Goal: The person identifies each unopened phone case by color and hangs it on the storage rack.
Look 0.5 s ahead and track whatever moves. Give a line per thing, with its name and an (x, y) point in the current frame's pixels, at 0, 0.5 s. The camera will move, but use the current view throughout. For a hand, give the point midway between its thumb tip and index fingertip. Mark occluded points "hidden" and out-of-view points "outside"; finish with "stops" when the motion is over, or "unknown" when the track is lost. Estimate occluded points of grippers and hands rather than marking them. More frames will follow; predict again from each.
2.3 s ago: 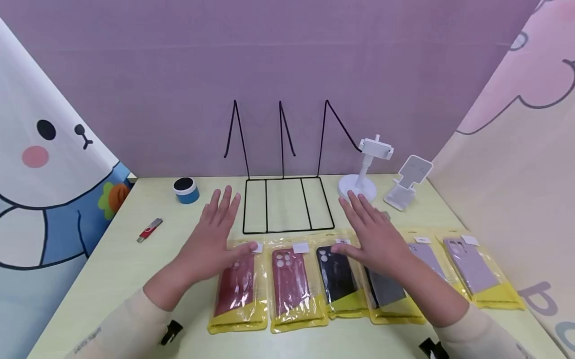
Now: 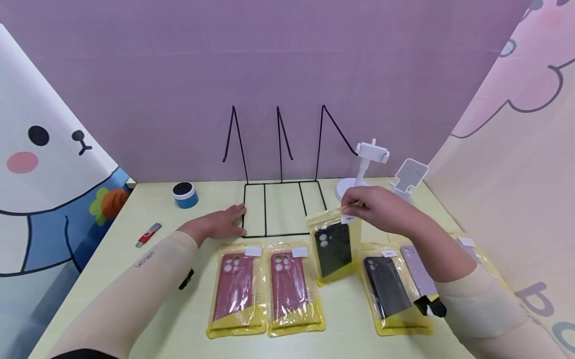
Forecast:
black phone case in yellow pouch: (333, 247) (343, 206)
right hand: (342, 213) (360, 175)

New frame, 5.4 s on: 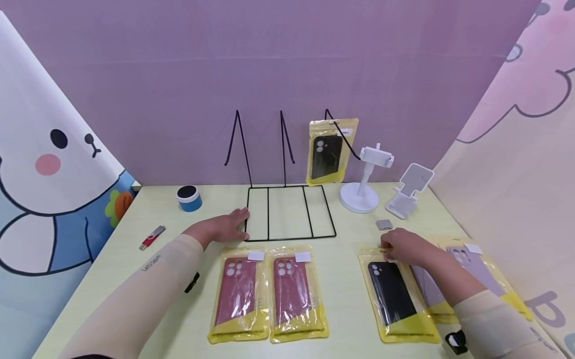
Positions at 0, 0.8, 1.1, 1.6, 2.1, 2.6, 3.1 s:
black phone case in yellow pouch: (394, 294) (379, 273) (370, 264) (358, 231) (353, 202) (349, 190) (337, 179)
right hand: (383, 256) (377, 228) (374, 222) (372, 207) (367, 172) (361, 157) (354, 149)

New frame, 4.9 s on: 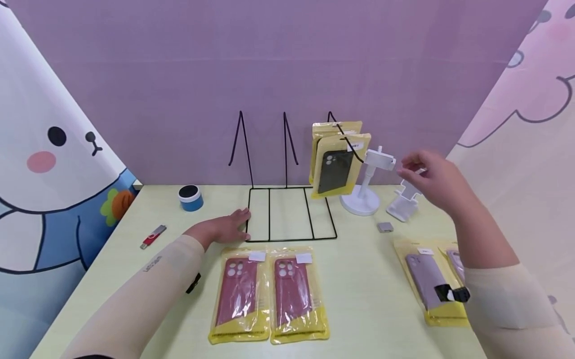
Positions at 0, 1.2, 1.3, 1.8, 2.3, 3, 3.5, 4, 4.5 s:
lilac phone case in yellow pouch: (430, 281) (430, 281) (431, 281) (431, 282) (428, 275) (381, 260) (355, 242) (326, 228) (305, 208)
right hand: (399, 168) (419, 238) (419, 240) (419, 243) (415, 230) (387, 220) (367, 215) (338, 193) (315, 173)

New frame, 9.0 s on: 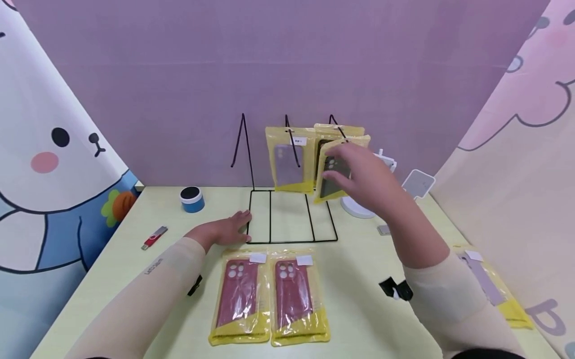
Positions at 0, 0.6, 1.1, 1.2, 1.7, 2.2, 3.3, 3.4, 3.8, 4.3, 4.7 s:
lilac phone case in yellow pouch: (487, 282) (487, 282) (487, 282) (487, 282) (487, 282) (475, 283) (451, 296) (449, 296) (424, 285) (408, 277) (379, 255)
right hand: (323, 166) (367, 198) (414, 211) (420, 212) (449, 228) (457, 246) (428, 260) (427, 258) (417, 243) (399, 230) (384, 224)

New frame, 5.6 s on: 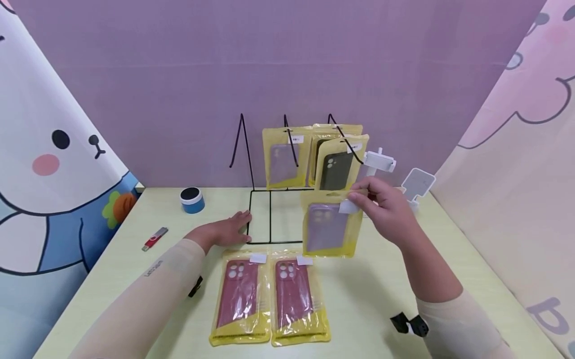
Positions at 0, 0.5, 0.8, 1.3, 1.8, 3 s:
lilac phone case in yellow pouch: (329, 224) (311, 214) (304, 205) (299, 199) (288, 191) hidden
right hand: (349, 196) (329, 182) (320, 174) (311, 165) (309, 160) unknown

